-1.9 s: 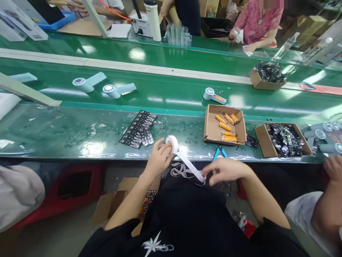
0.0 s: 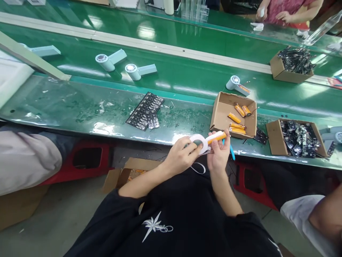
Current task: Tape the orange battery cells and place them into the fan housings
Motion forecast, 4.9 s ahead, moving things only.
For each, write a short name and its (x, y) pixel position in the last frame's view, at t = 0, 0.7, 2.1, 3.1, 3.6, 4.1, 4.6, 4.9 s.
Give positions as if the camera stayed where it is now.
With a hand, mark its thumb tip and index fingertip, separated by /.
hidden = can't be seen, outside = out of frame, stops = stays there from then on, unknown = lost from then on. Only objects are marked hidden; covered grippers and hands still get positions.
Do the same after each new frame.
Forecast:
white tape roll: (198, 144) (192, 135) (192, 135) (186, 130) (190, 137) (199, 144) (205, 146) (206, 144)
orange battery cell: (217, 138) (272, 146) (207, 77) (222, 81) stops
orange battery cell: hidden hidden hidden hidden (240, 109) (235, 127) (237, 119) (225, 134)
light blue fan housing: (138, 71) (141, 67) (203, 76) (232, 80) stops
left hand: (198, 151)/(204, 146) (165, 83)/(164, 81) (201, 75)/(201, 76) (183, 139)/(183, 132) (184, 143)/(188, 142) (192, 151)/(197, 148) (199, 152)/(205, 149) (198, 150)/(206, 150)
right hand: (211, 138)/(220, 126) (266, 146)/(278, 140) (203, 85)/(200, 82) (199, 155)/(199, 157) (233, 117)/(233, 115) (228, 126)/(230, 122) (238, 119)/(238, 120) (228, 136)/(230, 138)

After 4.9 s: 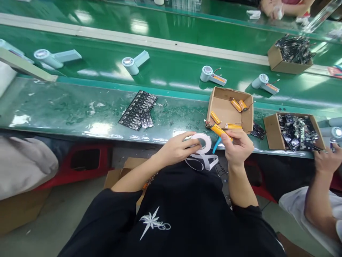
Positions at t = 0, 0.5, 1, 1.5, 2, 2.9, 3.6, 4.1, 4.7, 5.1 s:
white tape roll: (201, 143) (200, 141) (204, 138) (203, 126) (204, 135) (187, 131) (187, 131) (187, 131) (187, 131) (183, 133)
orange battery cell: (220, 132) (213, 142) (239, 133) (222, 139) (226, 142) (262, 142) (187, 48) (184, 65) (189, 68) (196, 73)
light blue fan housing: (134, 64) (134, 64) (134, 64) (134, 64) (134, 64) (159, 59) (179, 67) (182, 67) (185, 67) (189, 68)
left hand: (193, 149)/(202, 148) (193, 147)/(199, 145) (201, 147)/(209, 145) (211, 146)/(207, 130) (203, 143)/(210, 141) (169, 72)/(165, 70) (181, 74)/(181, 74) (184, 65)/(186, 67) (182, 72)/(188, 66) (180, 138)/(182, 136)
right hand: (223, 133)/(225, 135) (212, 141)/(212, 135) (233, 134)/(246, 122) (218, 138)/(232, 132) (226, 138)/(239, 133) (260, 144)/(270, 142) (188, 64)/(189, 56) (188, 77)/(186, 71) (207, 84)/(202, 78) (229, 154)/(226, 152)

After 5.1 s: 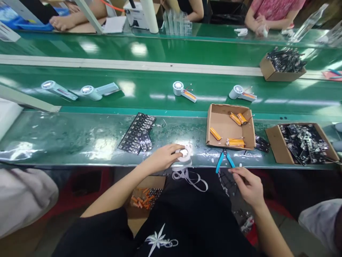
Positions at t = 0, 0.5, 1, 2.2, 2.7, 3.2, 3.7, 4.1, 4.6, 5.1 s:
white tape roll: (183, 153) (160, 151) (174, 159) (195, 152) (189, 156) (182, 147) (184, 146) stops
orange battery cell: hidden hidden (221, 132) (195, 180) (203, 173) (247, 133) (244, 135) (229, 118) (197, 87) (192, 97)
light blue fan housing: (98, 91) (98, 91) (98, 91) (98, 91) (98, 91) (98, 91) (126, 90) (155, 93) (188, 97) (189, 98)
left hand: (180, 160)/(183, 157) (160, 156)/(164, 154) (174, 169)/(175, 165) (190, 161)/(194, 154) (189, 160)/(193, 156) (182, 158)/(185, 154) (140, 95)/(136, 87) (156, 96)/(155, 95) (183, 102)/(185, 101) (191, 95)/(191, 95)
right hand: (234, 174)/(230, 173) (190, 199)/(192, 200) (216, 129)/(215, 121) (208, 157)/(215, 150) (202, 157)/(208, 150) (247, 128)/(251, 115) (242, 139)/(257, 125) (230, 124)/(244, 111) (197, 92)/(197, 81) (198, 102)/(194, 97)

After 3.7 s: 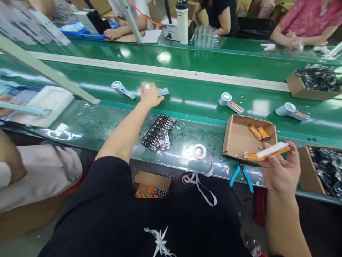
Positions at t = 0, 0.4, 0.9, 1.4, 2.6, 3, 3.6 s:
white tape roll: (199, 151) (199, 151) (199, 151) (199, 151) (197, 149) (177, 142) (197, 156)
orange battery cell: (275, 151) (261, 132) (222, 95) (214, 104) (229, 98) stops
light blue fan housing: (154, 92) (179, 97) (210, 104) (210, 105) (221, 103) stops
left hand: (164, 97)/(162, 89) (178, 100)/(176, 99) (202, 107)/(203, 107) (211, 102)/(210, 102) (194, 157)/(195, 155) (173, 149)/(180, 147) (189, 161)/(199, 160)
right hand: (265, 154)/(282, 141) (253, 137)/(269, 125) (219, 100)/(220, 90) (216, 109)/(213, 104) (223, 173)/(220, 160) (209, 211)/(214, 213) (237, 133)/(238, 127)

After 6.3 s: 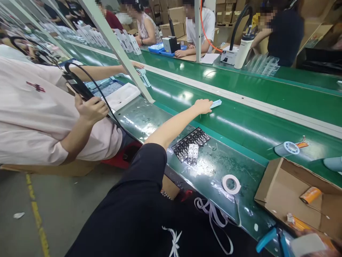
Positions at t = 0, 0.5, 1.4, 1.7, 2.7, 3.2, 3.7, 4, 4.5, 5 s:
orange battery cell: (302, 145) (302, 145) (302, 145) (302, 145) outside outside outside (218, 250) hidden hidden
orange battery cell: hidden outside hidden hidden (275, 136) stops
light blue fan housing: (289, 148) (289, 148) (289, 148) (289, 148) outside outside (216, 254) (213, 241) (211, 232) (207, 247)
light blue fan housing: (212, 105) (241, 134) (249, 136) (254, 142) (264, 139) stops
left hand: (208, 112)/(209, 106) (232, 132)/(235, 134) (248, 133)/(248, 134) (250, 133)/(249, 134) (331, 176)/(317, 163) (257, 230)/(260, 220) (207, 245)/(203, 242) (212, 225)/(214, 230) (213, 223)/(212, 230) (212, 228)/(209, 234)

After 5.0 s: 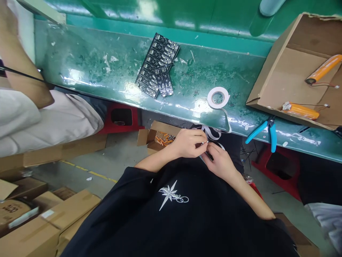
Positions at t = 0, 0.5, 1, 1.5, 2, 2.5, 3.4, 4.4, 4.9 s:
light blue fan housing: (204, 153) (199, 159) (202, 160) (202, 161) (201, 159) (202, 158) (203, 160) (200, 166) hidden
left hand: (205, 142)/(204, 146) (202, 144)/(202, 148) (205, 145)/(203, 149) (206, 145)/(204, 148) (206, 145)/(204, 148) (209, 147)/(206, 150) (211, 147)/(208, 151) (208, 151)/(207, 154) (220, 162)/(214, 166)
right hand: (202, 153)/(199, 153) (200, 153)/(200, 157) (204, 156)/(202, 159) (203, 154)/(201, 156) (204, 155)/(200, 154) (204, 159)/(205, 156) (207, 160)/(208, 159) (198, 160)/(203, 159) (203, 175)/(207, 175)

